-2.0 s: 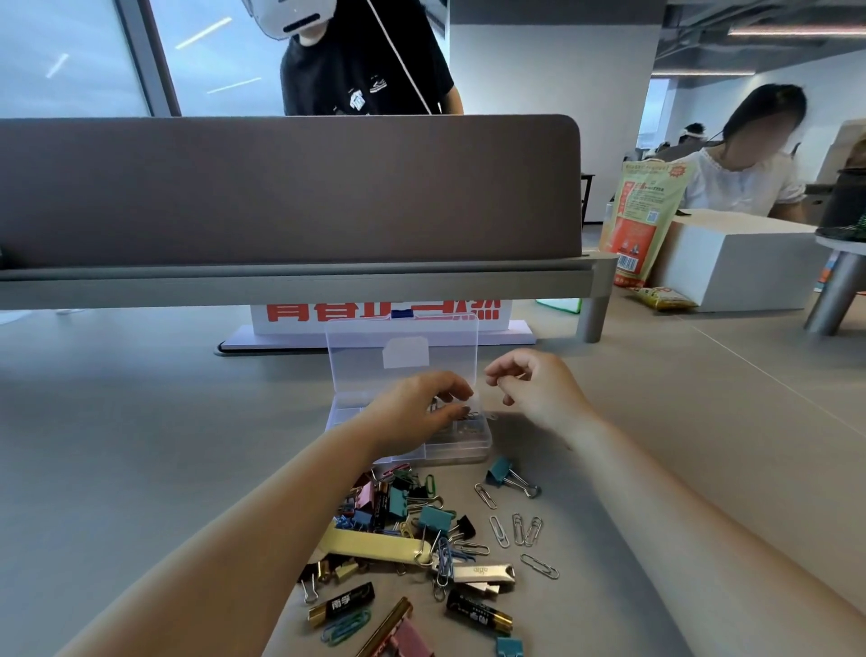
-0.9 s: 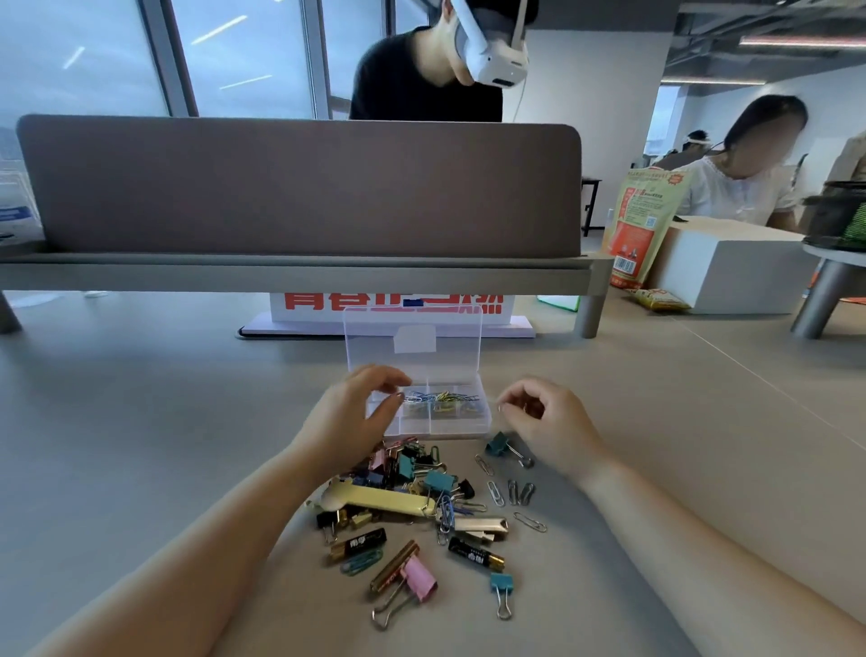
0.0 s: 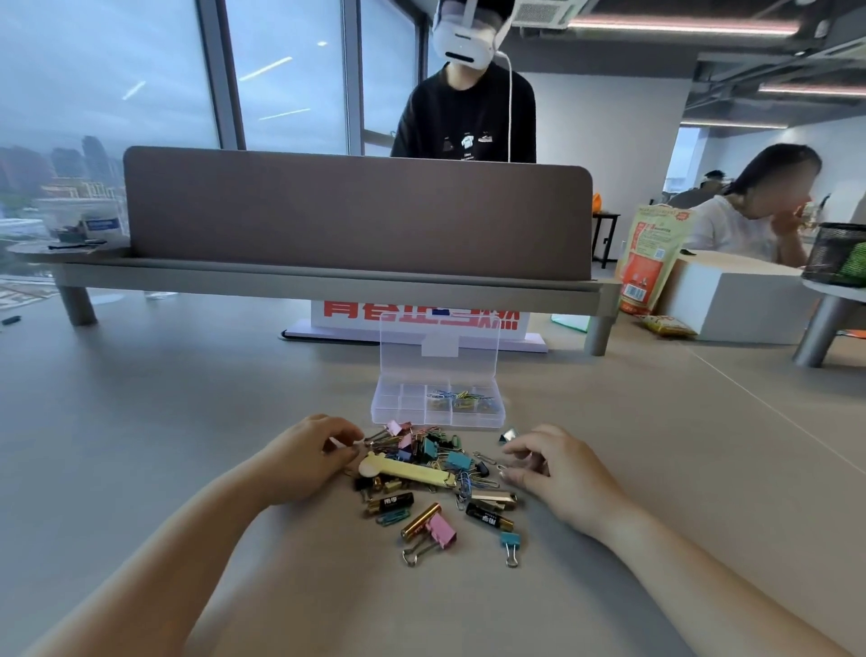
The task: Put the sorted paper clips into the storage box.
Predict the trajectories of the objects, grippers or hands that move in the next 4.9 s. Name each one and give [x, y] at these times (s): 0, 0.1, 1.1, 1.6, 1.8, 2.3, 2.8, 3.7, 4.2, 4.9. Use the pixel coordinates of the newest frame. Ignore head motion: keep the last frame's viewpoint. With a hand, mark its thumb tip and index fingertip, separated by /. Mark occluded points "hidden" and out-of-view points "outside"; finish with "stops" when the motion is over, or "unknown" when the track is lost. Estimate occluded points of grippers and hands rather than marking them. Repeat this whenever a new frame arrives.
bunch of silver and colored paper clips: hidden hidden hidden hidden [525, 472] [557, 453] [553, 485] [508, 449] hidden hidden
left hand: [353, 445]/[365, 437] [356, 450]/[366, 443] [350, 480]/[356, 460] [353, 475]/[354, 475] [344, 470]/[343, 470] [354, 445]/[358, 452] [408, 505]/[407, 499] [409, 508]/[402, 507] [407, 506]/[400, 510] [366, 436]/[380, 431]
right hand: [503, 469]/[500, 449] [501, 468]/[499, 454] [532, 470]/[515, 463] [529, 474]/[504, 461] [517, 457]/[503, 459] [539, 438]/[539, 445] [524, 515]/[525, 509] [481, 441]/[479, 451] [461, 475]/[469, 487] [474, 449]/[486, 455]

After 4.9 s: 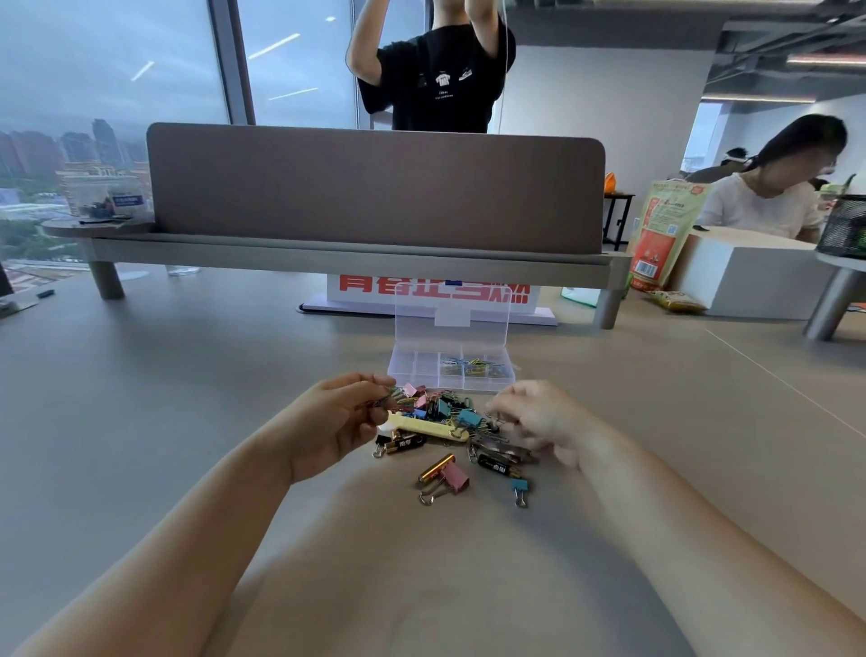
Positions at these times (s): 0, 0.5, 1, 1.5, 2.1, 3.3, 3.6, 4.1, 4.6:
yellow plastic spoon: [425, 427] [425, 427] [425, 427] [448, 440] [448, 444] [420, 462] stops
bunch of silver and colored paper clips: hidden hidden [516, 420] [525, 406] hidden [541, 406] [534, 407] [524, 409] [514, 410]
left hand: [385, 391]/[399, 387] [401, 406]/[400, 412] [431, 424]/[431, 405] [444, 430]/[439, 422] [449, 440]/[441, 430] [421, 385]/[425, 401] [401, 387]/[405, 394] [428, 382]/[442, 393] [461, 422]/[474, 410]
right hand: [485, 407]/[497, 412] [499, 444]/[499, 435] [479, 442]/[488, 436] [510, 395]/[523, 400] [495, 416]/[491, 416] [528, 395]/[533, 395] [461, 402]/[493, 422] [486, 395]/[524, 414] [482, 422]/[484, 417]

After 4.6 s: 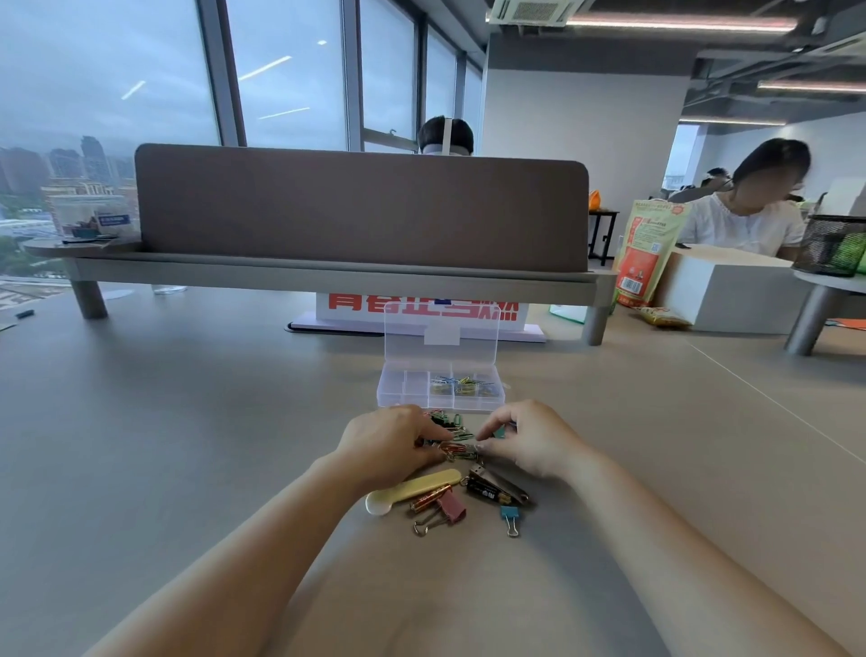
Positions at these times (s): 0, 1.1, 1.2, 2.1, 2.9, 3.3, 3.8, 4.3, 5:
left hand: [451, 444]/[464, 431] [451, 438]/[450, 436] [450, 440]/[447, 437] [406, 395]/[406, 403] [392, 401]/[414, 413] [410, 422]/[407, 426] [383, 417]/[379, 421] [399, 433]/[396, 434] [409, 435]/[396, 438]
right hand: [472, 443]/[474, 438] [462, 454]/[461, 455] [465, 449]/[460, 453] [489, 398]/[485, 411] [431, 451]/[454, 441] [436, 450]/[438, 441] [436, 444]/[436, 442] [444, 444]/[455, 447] [484, 393]/[490, 406]

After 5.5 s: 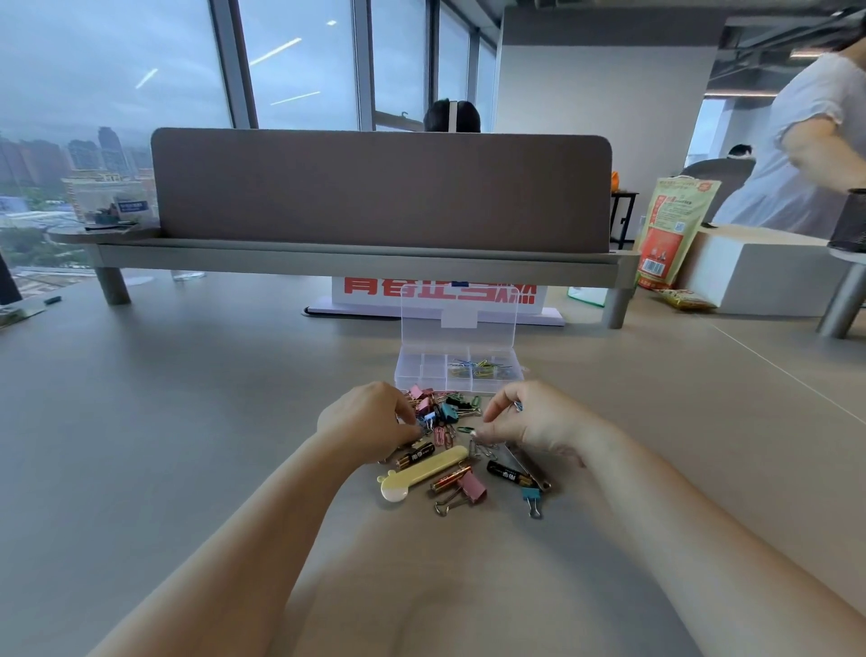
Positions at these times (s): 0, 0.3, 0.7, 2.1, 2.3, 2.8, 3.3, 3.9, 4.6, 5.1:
left hand: [420, 420]/[417, 420] [421, 418]/[417, 415] [414, 423]/[415, 423] [392, 386]/[409, 397] [419, 422]/[418, 407] [426, 414]/[424, 409] [422, 411]/[416, 412] [406, 383]/[412, 389] [432, 421]/[407, 418] [428, 424]/[403, 428]
right hand: [468, 437]/[482, 420] [463, 446]/[472, 424] [473, 444]/[483, 437] [486, 429]/[497, 423] [481, 450]/[500, 435] [478, 435]/[479, 439] [489, 398]/[496, 410] [462, 421]/[478, 417] [455, 425]/[459, 430] [467, 427]/[473, 428]

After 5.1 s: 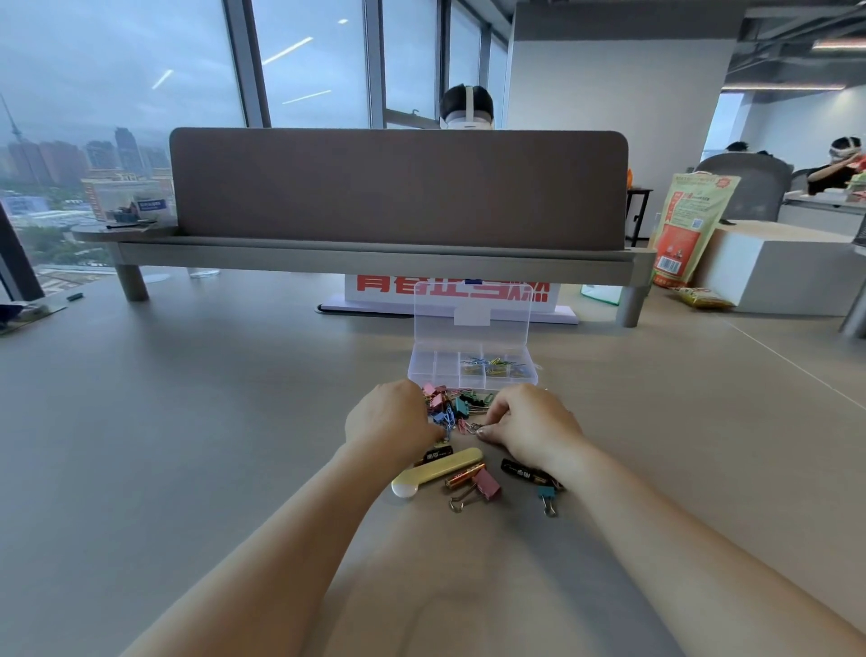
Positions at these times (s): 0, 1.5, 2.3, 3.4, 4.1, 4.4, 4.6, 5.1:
bunch of silver and colored paper clips: hidden hidden hidden hidden [478, 431] [484, 424] [495, 406] [540, 398]
left hand: [442, 421]/[417, 425] [475, 429]/[458, 428] [450, 425]/[439, 444] [415, 389]/[446, 388] [436, 412]/[436, 412] [416, 399]/[418, 410] [421, 411]/[431, 401] [448, 407]/[441, 418]
right hand: [480, 424]/[487, 425] [486, 448]/[501, 450] [500, 422]/[516, 429] [456, 426]/[462, 427] [477, 431]/[485, 442] [482, 419]/[493, 442] [493, 405]/[499, 413] [525, 384]/[533, 387]

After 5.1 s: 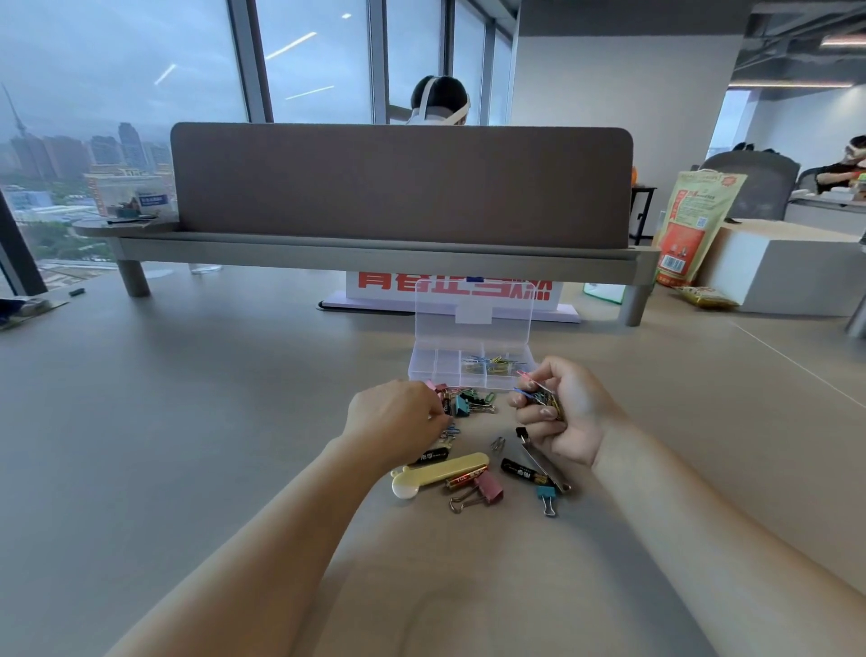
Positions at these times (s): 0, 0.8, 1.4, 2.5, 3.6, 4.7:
bunch of silver and colored paper clips: [541, 397] [537, 401] [518, 408] [528, 405] [530, 364] hidden
bunch of colored paper clips: hidden hidden hidden [391, 378] [369, 372] [411, 364]
left hand: [448, 405]/[441, 417] [452, 414]/[448, 413] [451, 417]/[445, 416] [406, 368]/[393, 370] [379, 354]/[367, 372] [412, 358]/[420, 379]
right hand: [526, 383]/[534, 386] [497, 424]/[500, 421] [487, 414]/[494, 423] [494, 376]/[500, 381] [506, 347]/[518, 350] [462, 374]/[460, 382]

